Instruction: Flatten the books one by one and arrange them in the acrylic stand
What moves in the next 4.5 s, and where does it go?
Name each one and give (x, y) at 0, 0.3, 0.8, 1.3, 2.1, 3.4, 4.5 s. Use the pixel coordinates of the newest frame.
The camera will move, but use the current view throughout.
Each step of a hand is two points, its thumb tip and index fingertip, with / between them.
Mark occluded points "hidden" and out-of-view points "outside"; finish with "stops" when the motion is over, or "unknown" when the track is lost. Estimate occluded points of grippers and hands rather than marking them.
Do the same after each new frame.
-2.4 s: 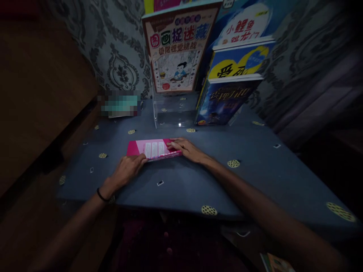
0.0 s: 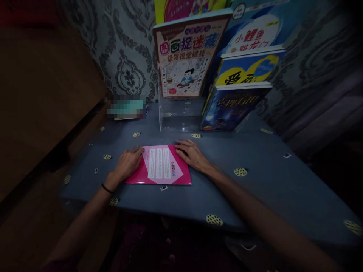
left hand: (142, 154)/(145, 152) (142, 154)/(146, 151) (152, 188)/(154, 166) (148, 175)/(148, 176) unknown
right hand: (176, 150)/(171, 147) (172, 152)/(168, 153) (173, 150)/(170, 153) (177, 144)/(173, 152) (177, 148)/(174, 143) (146, 160)/(144, 148) (174, 144)/(168, 139)

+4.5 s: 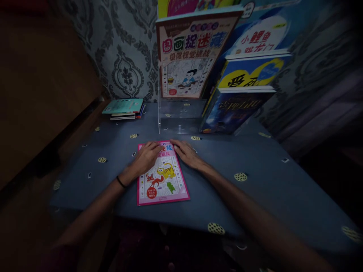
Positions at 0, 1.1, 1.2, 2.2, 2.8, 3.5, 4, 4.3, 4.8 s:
left hand: (158, 152)/(165, 149) (178, 185)/(183, 181) (178, 188)/(184, 184) (164, 187)/(175, 183) (139, 145)/(146, 140) stops
right hand: (173, 147)/(167, 141) (171, 151)/(167, 141) (170, 151)/(167, 141) (169, 153)/(165, 145) (163, 151)/(161, 146) (135, 194)/(125, 188) (146, 229)/(126, 220) (157, 232)/(138, 219) (184, 223)/(169, 209)

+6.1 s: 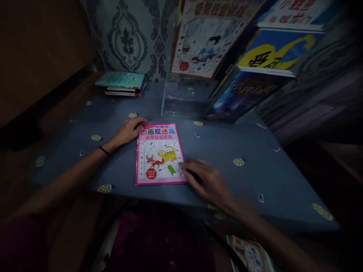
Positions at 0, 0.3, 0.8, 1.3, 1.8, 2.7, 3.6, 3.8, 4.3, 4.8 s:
left hand: (140, 126)/(148, 124) (141, 125)/(148, 124) (141, 125)/(149, 124) (142, 126)/(150, 123) (150, 131)/(153, 127) (171, 131)/(175, 127) (178, 156)/(186, 152) (179, 173)/(189, 169) (180, 188)/(190, 183) (154, 151)/(159, 144)
right hand: (186, 171)/(177, 166) (166, 134)/(162, 134) (166, 129)/(161, 125) (167, 129)/(161, 124) (178, 126)/(170, 121) (181, 124)/(173, 117) (179, 126)/(172, 120) (179, 126)/(172, 120) (177, 130)/(170, 127) (164, 151)/(160, 140)

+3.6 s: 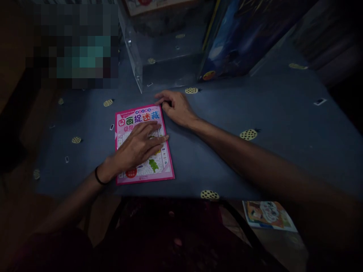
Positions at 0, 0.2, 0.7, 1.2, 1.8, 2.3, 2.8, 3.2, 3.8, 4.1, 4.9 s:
pink picture book with fox and tiger cover: (142, 143) (142, 143) (142, 143) (142, 146) (137, 145) (127, 135) stops
left hand: (160, 146)/(170, 138) (162, 167)/(174, 160) (164, 183)/(176, 176) (134, 145)/(139, 134) (123, 129)/(125, 117) (122, 111)/(129, 104) (148, 115)/(161, 111) (153, 116)/(168, 113) (154, 117)/(168, 114) (154, 118)/(167, 116) (142, 134)/(157, 130)
right hand: (161, 104)/(151, 99) (161, 104)/(151, 99) (159, 110)/(150, 108) (147, 141)/(141, 129) (145, 144)/(142, 127) (159, 120)/(150, 110) (172, 109)/(160, 97) (173, 108)/(162, 97) (172, 110)/(160, 102) (172, 111)/(157, 103) (165, 121)/(155, 121)

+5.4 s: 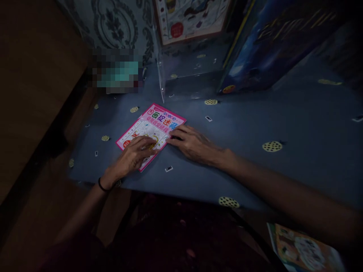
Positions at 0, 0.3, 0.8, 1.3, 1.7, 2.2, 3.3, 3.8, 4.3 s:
pink picture book with fox and tiger cover: (151, 135) (151, 135) (151, 135) (151, 135) (151, 135) (151, 135) (150, 134) (150, 131) (150, 118)
left hand: (149, 151)/(161, 152) (135, 163)/(149, 164) (130, 172)/(143, 172) (128, 173)/(141, 173) (117, 151)/(126, 147) (121, 144)/(126, 141) (140, 119)/(137, 123) (135, 118)/(134, 121) (129, 108)/(129, 114)
right hand: (173, 144)/(165, 144) (165, 156)/(155, 156) (154, 171)/(142, 170) (153, 172)/(142, 171) (153, 174)/(140, 172) (154, 174)/(139, 173) (154, 173)/(140, 174) (154, 171)/(142, 172) (164, 134)/(176, 106)

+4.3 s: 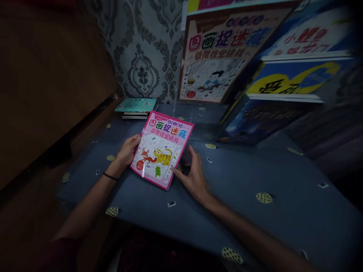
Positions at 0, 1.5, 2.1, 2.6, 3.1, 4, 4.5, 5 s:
pink picture book with fox and tiger cover: (161, 149) (174, 140) (173, 139) (189, 121) (203, 96) (215, 35) (215, 36) (210, 62)
left hand: (145, 137)/(143, 141) (151, 138)/(156, 134) (152, 138)/(155, 133) (174, 111)/(170, 112) (188, 81)/(182, 84) (192, 39)/(187, 39) (192, 43)/(188, 43) (188, 67)/(185, 69)
right hand: (172, 167)/(185, 145) (199, 149)/(192, 144) (201, 149)/(194, 134) (218, 123)/(218, 105) (237, 92)/(238, 75) (248, 51)/(256, 22) (253, 48)/(258, 21) (242, 69)/(242, 56)

